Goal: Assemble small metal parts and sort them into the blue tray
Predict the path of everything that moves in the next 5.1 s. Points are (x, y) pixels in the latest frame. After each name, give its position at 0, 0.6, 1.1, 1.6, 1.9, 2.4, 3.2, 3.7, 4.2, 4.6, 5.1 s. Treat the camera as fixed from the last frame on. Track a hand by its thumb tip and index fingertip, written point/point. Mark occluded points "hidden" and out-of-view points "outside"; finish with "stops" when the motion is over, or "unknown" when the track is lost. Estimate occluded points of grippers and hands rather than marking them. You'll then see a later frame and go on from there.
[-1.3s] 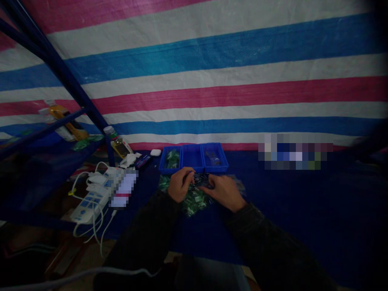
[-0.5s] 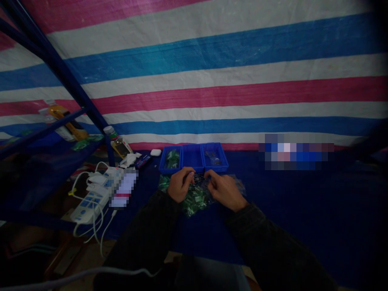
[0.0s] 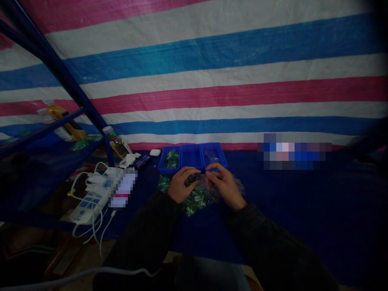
left hand: (199, 181)/(201, 174) (200, 181)/(197, 185) (202, 183)/(200, 183) (200, 181)/(199, 180) (200, 181)/(200, 181) (199, 181)/(199, 182) (200, 181)/(199, 181) (198, 179)/(196, 184) (197, 178)/(196, 181) (195, 176)/(197, 170) (194, 175)/(198, 173)
right hand: (207, 172)/(207, 170) (199, 180)/(200, 181) (201, 178)/(201, 180) (201, 179)/(202, 180) (202, 179)/(204, 182) (202, 180)/(202, 182) (201, 181)/(203, 184) (199, 181)/(199, 181) (200, 179)/(199, 179) (202, 177)/(202, 178) (203, 176)/(205, 171)

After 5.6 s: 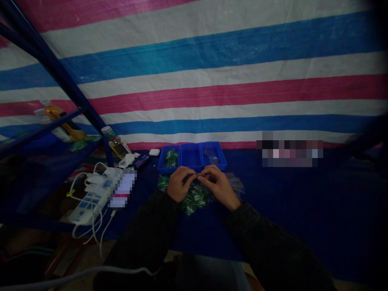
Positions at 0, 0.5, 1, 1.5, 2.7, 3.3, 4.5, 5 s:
small clear plastic bag: (198, 176) (199, 175) (200, 177) (201, 175) (209, 166) (218, 174) (207, 177) (203, 179)
right hand: (200, 177)/(201, 178) (202, 175)/(204, 172) (200, 177)/(200, 176) (201, 176)/(205, 171) (213, 166)/(213, 164) (225, 164)/(221, 164) (213, 168)/(213, 175) (206, 171)/(206, 179)

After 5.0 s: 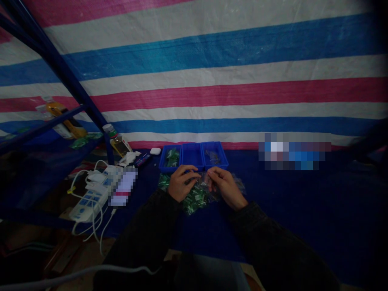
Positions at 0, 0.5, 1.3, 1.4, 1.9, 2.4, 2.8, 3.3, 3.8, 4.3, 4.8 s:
left hand: (197, 178)/(201, 178) (198, 177)/(199, 179) (195, 175)/(201, 174) (197, 176)/(200, 174) (198, 176)/(196, 175) (199, 177)/(200, 175) (197, 176)/(197, 176) (197, 175)/(197, 175) (197, 175)/(199, 175) (198, 176)/(198, 170) (196, 174)/(198, 174)
right hand: (208, 171)/(207, 179) (206, 176)/(203, 174) (206, 174)/(206, 172) (207, 173)/(203, 172) (203, 176)/(203, 177) (208, 175)/(204, 174) (202, 176)/(203, 179) (205, 173)/(204, 178) (206, 172)/(206, 172) (205, 173)/(205, 173) (206, 177)/(207, 178)

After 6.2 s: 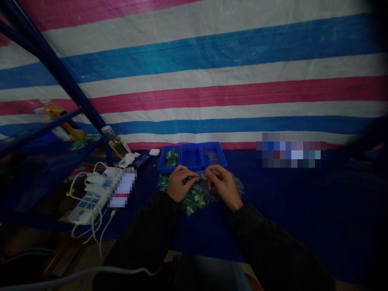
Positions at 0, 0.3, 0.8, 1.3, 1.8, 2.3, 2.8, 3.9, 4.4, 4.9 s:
small clear plastic bag: (202, 177) (200, 178) (203, 178) (210, 182) hidden hidden hidden hidden hidden hidden
left hand: (199, 178)/(198, 177) (195, 175)/(196, 175) (194, 174)/(192, 171) (193, 174)/(193, 170) (189, 171)/(190, 169) (191, 172)/(192, 171) (192, 173)/(194, 171) (192, 173)/(194, 171) (193, 173)/(194, 170) (197, 176)/(197, 175)
right hand: (207, 171)/(206, 171) (204, 175)/(202, 174) (206, 176)/(206, 172) (212, 169)/(207, 168) (200, 182)/(199, 180) (198, 181)/(197, 182) (198, 179)/(198, 182) (199, 179)/(198, 182) (199, 177)/(197, 179) (202, 175)/(198, 175)

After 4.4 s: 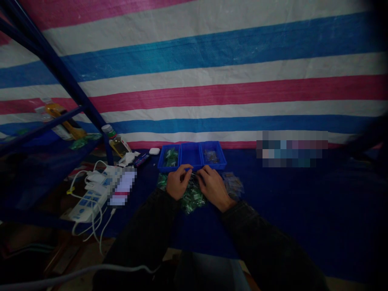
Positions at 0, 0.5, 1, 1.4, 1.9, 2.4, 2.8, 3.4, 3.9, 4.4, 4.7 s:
left hand: (192, 171)/(193, 169) (196, 174)/(197, 174) (195, 175)/(196, 174) (196, 175)/(197, 174) (195, 174)/(196, 177) (194, 173)/(193, 182) (193, 172)/(194, 179) stops
right hand: (199, 176)/(197, 177) (201, 174)/(197, 174) (200, 174)/(194, 173) (200, 175)/(195, 175) (200, 174)/(196, 177) (201, 174)/(197, 178) (202, 174)/(198, 176) (200, 174)/(197, 178) (202, 170)/(205, 183) (201, 174)/(197, 175) (200, 175)/(196, 178)

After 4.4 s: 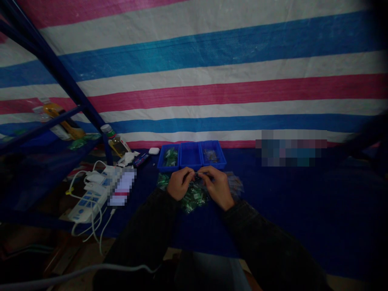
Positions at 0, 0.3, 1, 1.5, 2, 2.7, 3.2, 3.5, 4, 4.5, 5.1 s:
small metal pin assembly: (196, 173) (196, 174) (197, 172) (197, 174) (197, 172) (192, 160) stops
left hand: (194, 173)/(195, 179) (196, 175)/(196, 180) (193, 172)/(194, 178) (196, 176)/(197, 179) (194, 173)/(194, 174) (187, 168)/(188, 170) (192, 171)/(193, 172) (191, 170)/(191, 170) (193, 172)/(194, 172) stops

